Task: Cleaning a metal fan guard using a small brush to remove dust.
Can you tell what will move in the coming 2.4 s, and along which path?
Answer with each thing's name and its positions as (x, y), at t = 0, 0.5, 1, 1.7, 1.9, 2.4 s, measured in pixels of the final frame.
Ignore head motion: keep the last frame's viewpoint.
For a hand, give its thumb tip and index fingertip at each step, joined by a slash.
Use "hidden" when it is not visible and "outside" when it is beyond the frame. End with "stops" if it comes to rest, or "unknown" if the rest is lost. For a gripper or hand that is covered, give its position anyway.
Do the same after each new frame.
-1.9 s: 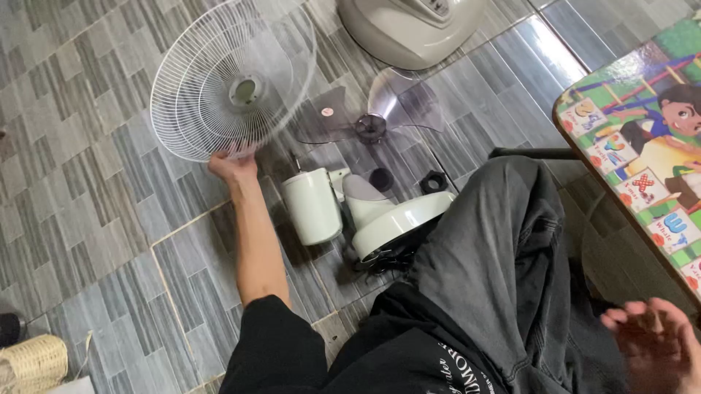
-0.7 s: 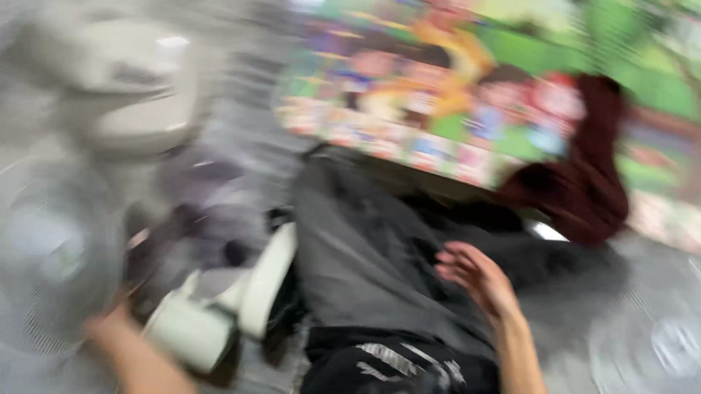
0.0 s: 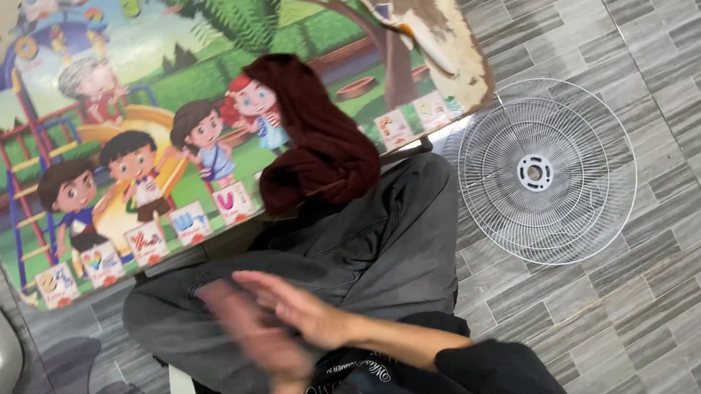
white wire fan guard with slotted hub: (537, 172) (537, 172) (537, 172) (525, 168) (551, 136) (547, 95)
left hand: (262, 330)/(239, 309) (473, 273)/(496, 247) (449, 289)/(459, 280) unknown
right hand: (281, 303)/(251, 271) (404, 325)/(409, 262) (511, 254)/(520, 237) (542, 251)/(546, 247) (570, 234)/(568, 228) (634, 197)/(610, 186)

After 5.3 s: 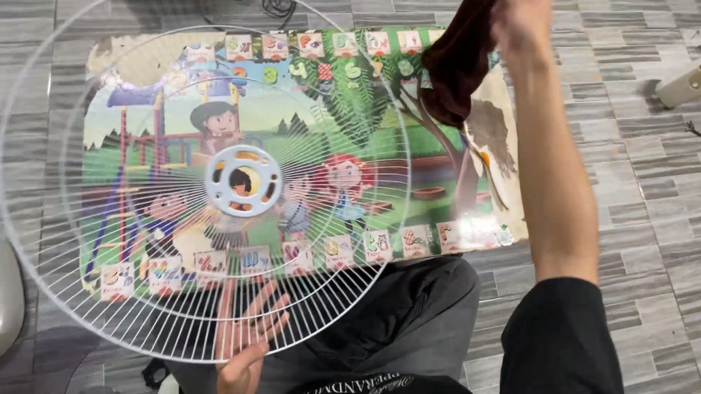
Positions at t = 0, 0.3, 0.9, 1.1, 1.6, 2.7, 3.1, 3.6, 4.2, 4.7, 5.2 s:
white wire fan guard with slotted hub: (241, 181) (268, 178) (299, 172) (307, 173) (299, 179) stops
orange and white toothbrush: (484, 164) (472, 152) (476, 175) (324, 206) (278, 217) (246, 146) (227, 178) (231, 173) (240, 188) (241, 208) (253, 236)
left hand: (266, 354)/(231, 279) (280, 351)/(247, 275) (284, 335)/(266, 260) (285, 324)/(267, 256) (279, 319)/(262, 256) (277, 313)/(271, 255) (278, 314)/(271, 254) (280, 310)/(271, 252) (280, 308)/(270, 250) (282, 307)/(271, 253) (281, 309)/(267, 258)

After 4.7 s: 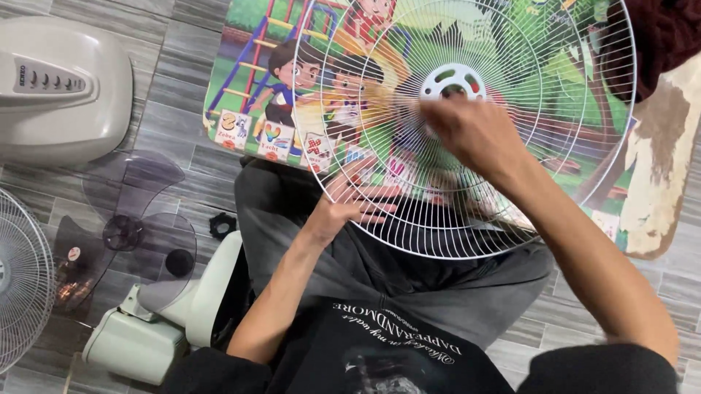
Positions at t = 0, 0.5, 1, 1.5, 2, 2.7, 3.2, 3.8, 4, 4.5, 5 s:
orange and white toothbrush: (396, 101) (397, 135) (420, 101) (443, 115) (454, 153) (471, 144) (511, 113) (472, 153) (489, 127) (478, 131) (498, 122)
right hand: (430, 118)/(424, 111) (431, 146)/(424, 141) (455, 120)/(444, 109) (470, 138)/(465, 126) (467, 175)/(471, 163) (494, 165)/(492, 149) (526, 158)/(523, 143) (471, 196)/(477, 164) (480, 164)/(489, 139) (466, 173)/(473, 145) (478, 167)/(490, 136)

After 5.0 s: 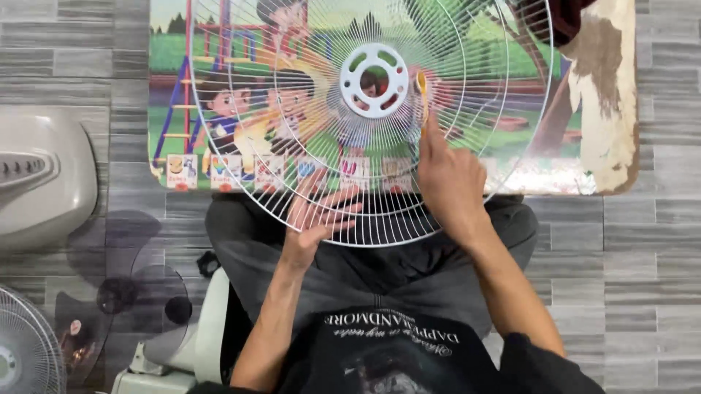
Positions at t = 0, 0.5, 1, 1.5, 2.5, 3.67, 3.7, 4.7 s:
white wire fan guard with slotted hub: (373, 81) (363, 80) (362, 75) (357, 75) (358, 79) (353, 77) (353, 78) (358, 75)
orange and white toothbrush: (424, 104) (411, 113) (321, 111) (373, 58) (402, 46) (367, 64) (368, 62) (359, 57)
right hand: (418, 151)/(422, 118) (406, 147)/(409, 122) (342, 141)/(328, 112) (384, 99)/(380, 74) (393, 93)/(395, 73) (374, 104)/(374, 91) (377, 100)/(377, 87) (376, 92)/(377, 83)

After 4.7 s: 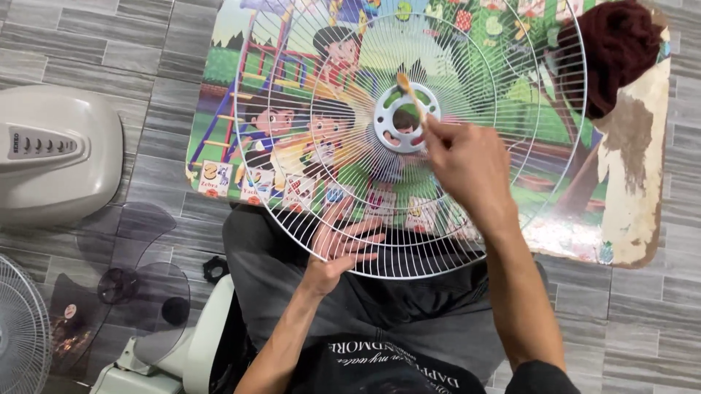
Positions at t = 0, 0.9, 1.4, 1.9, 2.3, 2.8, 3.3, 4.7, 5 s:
orange and white toothbrush: (415, 103) (419, 100) (435, 106) (459, 72) (451, 69) (436, 72) (406, 192) (346, 113) (395, 205)
right hand: (426, 137)/(426, 128) (428, 134)/(425, 125) (446, 136)/(443, 127) (456, 105)/(453, 104) (441, 100)/(439, 105) (427, 109)/(429, 101) (430, 199)/(420, 189) (371, 138)/(368, 126) (425, 216)/(415, 205)

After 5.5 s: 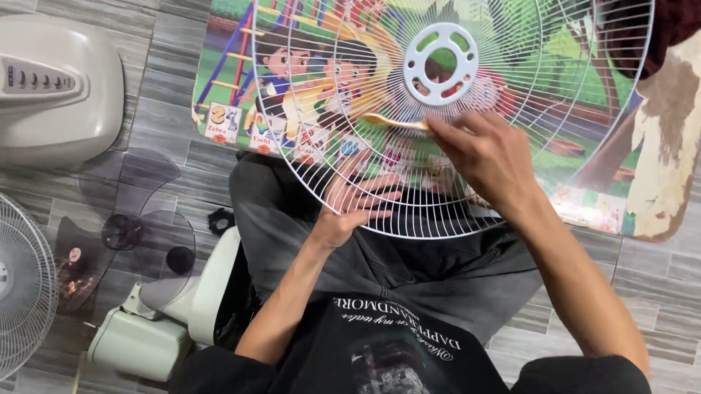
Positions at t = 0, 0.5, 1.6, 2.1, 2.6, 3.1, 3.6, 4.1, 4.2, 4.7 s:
orange and white toothbrush: (403, 124) (394, 113) (421, 37) (438, 23) (470, 38) (496, 48) (505, 19) outside outside outside
left hand: (372, 214)/(367, 152) (372, 214)/(366, 151) (370, 217)/(364, 149) (370, 224)/(364, 154) (372, 227)/(370, 161) stops
right hand: (441, 134)/(433, 125) (435, 122)/(427, 113) (452, 56)/(448, 46) (474, 48)/(470, 40) (487, 87)/(477, 60) (497, 95)/(493, 68) (503, 70)/(504, 46) (452, 48)/(450, 9) (474, 38)/(473, 11) (536, 34)/(539, 12)

